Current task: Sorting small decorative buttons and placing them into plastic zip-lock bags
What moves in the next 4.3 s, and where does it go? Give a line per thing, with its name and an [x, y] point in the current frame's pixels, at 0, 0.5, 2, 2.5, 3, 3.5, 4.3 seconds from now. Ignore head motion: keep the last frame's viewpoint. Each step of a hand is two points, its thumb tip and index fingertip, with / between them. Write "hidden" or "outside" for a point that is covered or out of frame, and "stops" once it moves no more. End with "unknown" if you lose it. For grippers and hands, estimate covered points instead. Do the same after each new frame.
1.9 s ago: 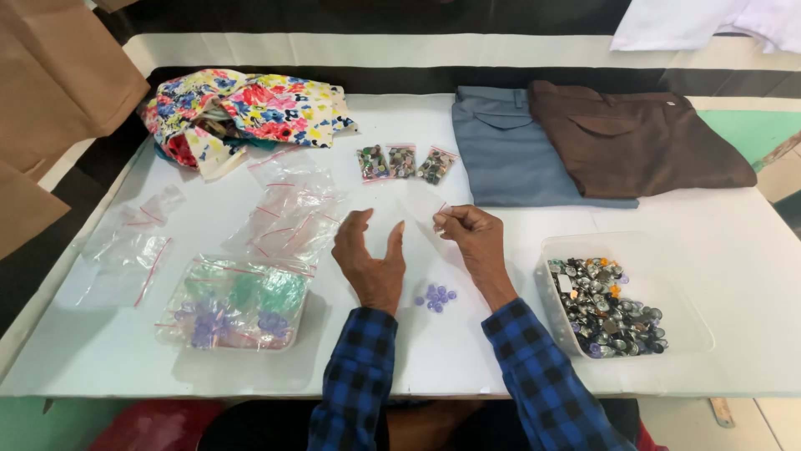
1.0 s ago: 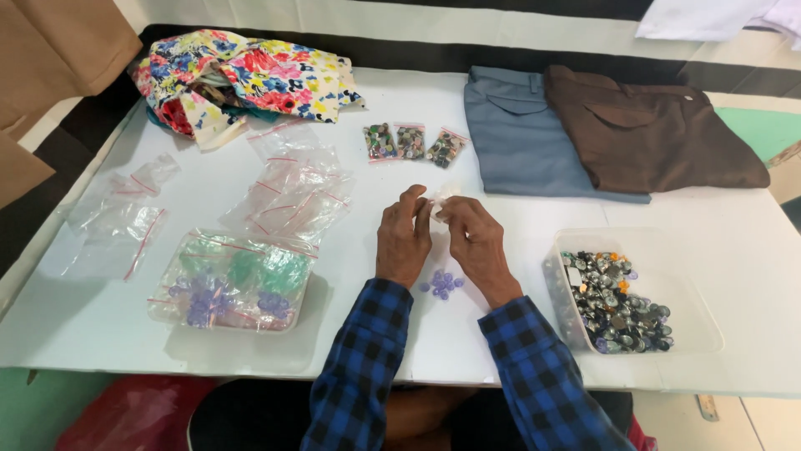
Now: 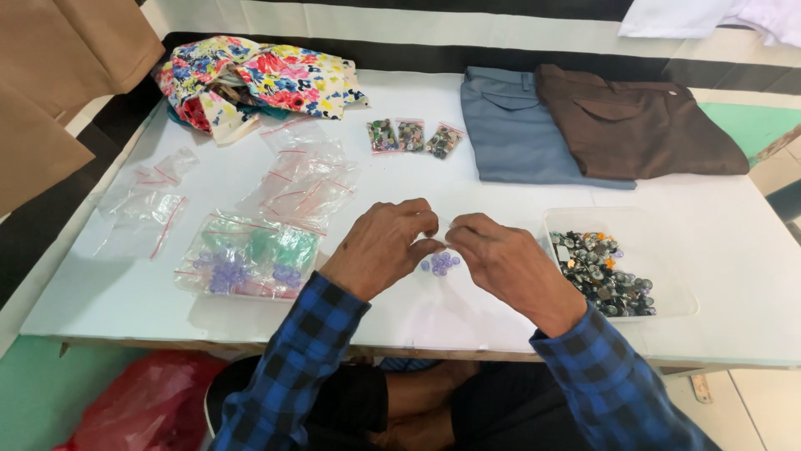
small clear zip-lock bag: [442, 238] [437, 245] [415, 272] [412, 272] [410, 274] [410, 271] [413, 264]
left hand: [436, 245]/[431, 239] [423, 241]/[428, 240] [392, 245]/[397, 240] [397, 247]/[392, 250] [400, 250]/[397, 250] [396, 249]/[388, 253] [405, 253]/[398, 254]
right hand: [455, 246]/[452, 241] [452, 246]/[446, 250] [463, 258]/[454, 248] [461, 248]/[458, 241] [424, 239]/[416, 225] [451, 268]/[446, 262] [414, 250]/[402, 222]

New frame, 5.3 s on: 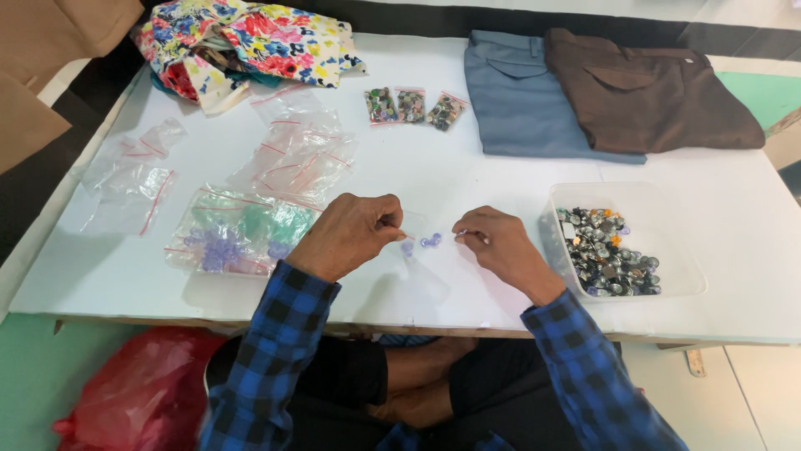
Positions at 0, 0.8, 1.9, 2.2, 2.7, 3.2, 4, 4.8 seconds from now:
small clear zip-lock bag: [412, 244] [393, 239] [404, 245] [394, 242] [399, 245] [408, 220] [404, 214] [342, 219]
bunch of purple buttons: [431, 241] [431, 243] [404, 250] [395, 251] [400, 251] [413, 237] [409, 228] [339, 243]
left hand: [397, 229]/[389, 234] [380, 230]/[375, 233] [393, 230]/[386, 232] [384, 232]/[377, 236] [391, 234]/[384, 233] [422, 200]/[399, 165] [410, 189]/[400, 187] [335, 228]/[322, 226]
right hand: [461, 236]/[454, 231] [429, 249]/[425, 232] [410, 221]/[398, 202] [437, 261]/[433, 245] [403, 226]/[394, 219] [427, 212]/[422, 167] [406, 193]/[403, 191] [368, 206]/[370, 202]

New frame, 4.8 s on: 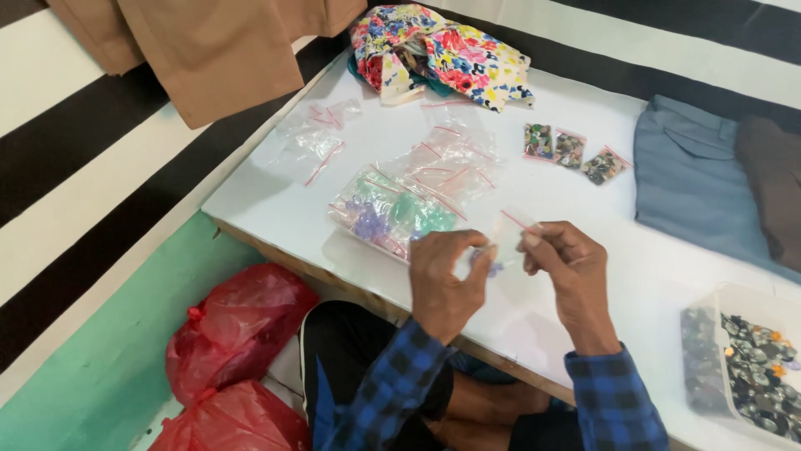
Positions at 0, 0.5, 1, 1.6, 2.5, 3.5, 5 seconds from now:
small clear zip-lock bag: [504, 243] [403, 241] hidden hidden hidden hidden hidden
bunch of purple buttons: [489, 263] [406, 250] hidden hidden hidden hidden hidden
left hand: [495, 249]/[487, 243] [377, 235]/[353, 210] [369, 223]/[358, 199] [385, 215]/[365, 191] [404, 226]/[376, 193] [734, 370]/[780, 364] [716, 365]/[720, 370]
right hand: [526, 239]/[528, 235] [430, 221]/[447, 185] [417, 243]/[409, 211] [408, 248]/[412, 206] [436, 248]/[455, 194] [800, 406]/[761, 390] outside

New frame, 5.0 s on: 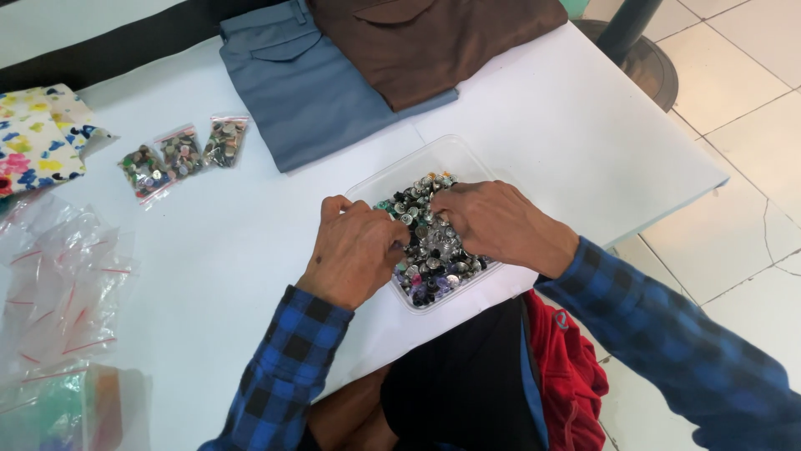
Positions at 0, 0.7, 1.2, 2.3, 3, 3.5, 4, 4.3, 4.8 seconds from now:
left hand: [395, 253]/[399, 254] [396, 238]/[399, 250] [410, 259]/[404, 260] [367, 229]/[386, 200] [389, 220]/[393, 206] [403, 242]/[407, 246] [379, 231]/[386, 224] [384, 235]/[387, 230] [419, 241]/[421, 228]
right hand: [453, 214]/[445, 219] [448, 221]/[444, 225] [450, 232]/[442, 230] [431, 229]/[427, 232] [433, 219]/[426, 222] [438, 220]/[427, 220] [412, 260]/[409, 262] [422, 246]/[413, 243] [426, 239]/[414, 240]

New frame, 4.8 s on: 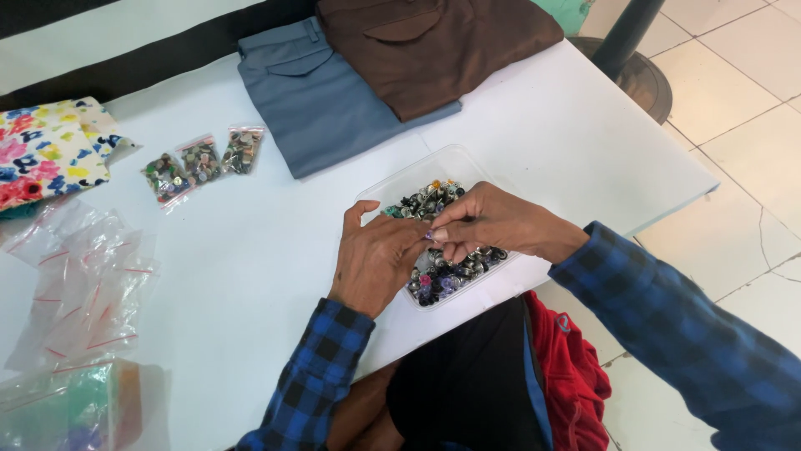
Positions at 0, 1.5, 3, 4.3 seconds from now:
bunch of purple buttons: [428, 234] [396, 212] [392, 215] [400, 215]
left hand: [428, 242]/[430, 230] [396, 222]/[391, 206] [393, 224]/[388, 210] [403, 224]/[396, 215]
right hand: [435, 239]/[424, 241] [410, 259]/[412, 268] [427, 258]/[413, 255] [421, 224]/[413, 216]

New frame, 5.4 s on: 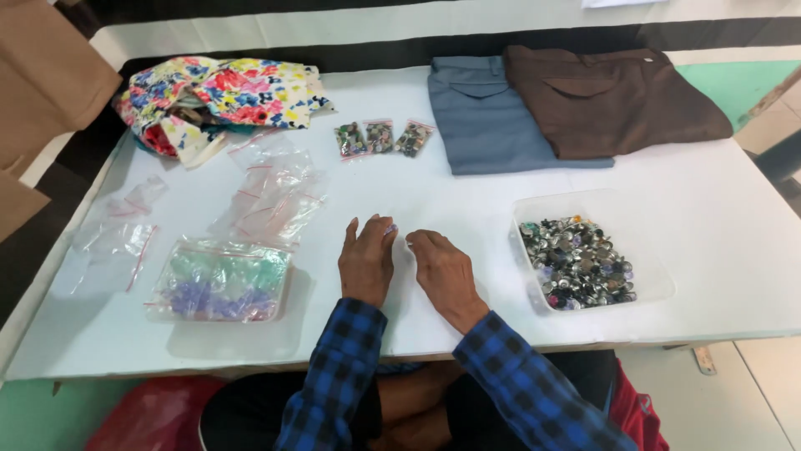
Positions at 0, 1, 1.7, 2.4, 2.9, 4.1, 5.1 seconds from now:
bunch of purple buttons: [392, 231] [408, 242] [404, 242] [407, 241] [405, 243] [414, 248] [414, 248]
left hand: [395, 229]/[389, 224] [391, 252]/[400, 227] [394, 250]/[398, 219] [398, 250]/[396, 223] [399, 252]/[396, 224] [422, 268]/[416, 243] [548, 257]/[553, 238]
right hand: [417, 241]/[408, 242] [428, 255]/[408, 227] [424, 251]/[407, 228] [410, 253]/[399, 228] [410, 253]/[399, 227] [440, 296]/[437, 264] [573, 239]/[560, 242]

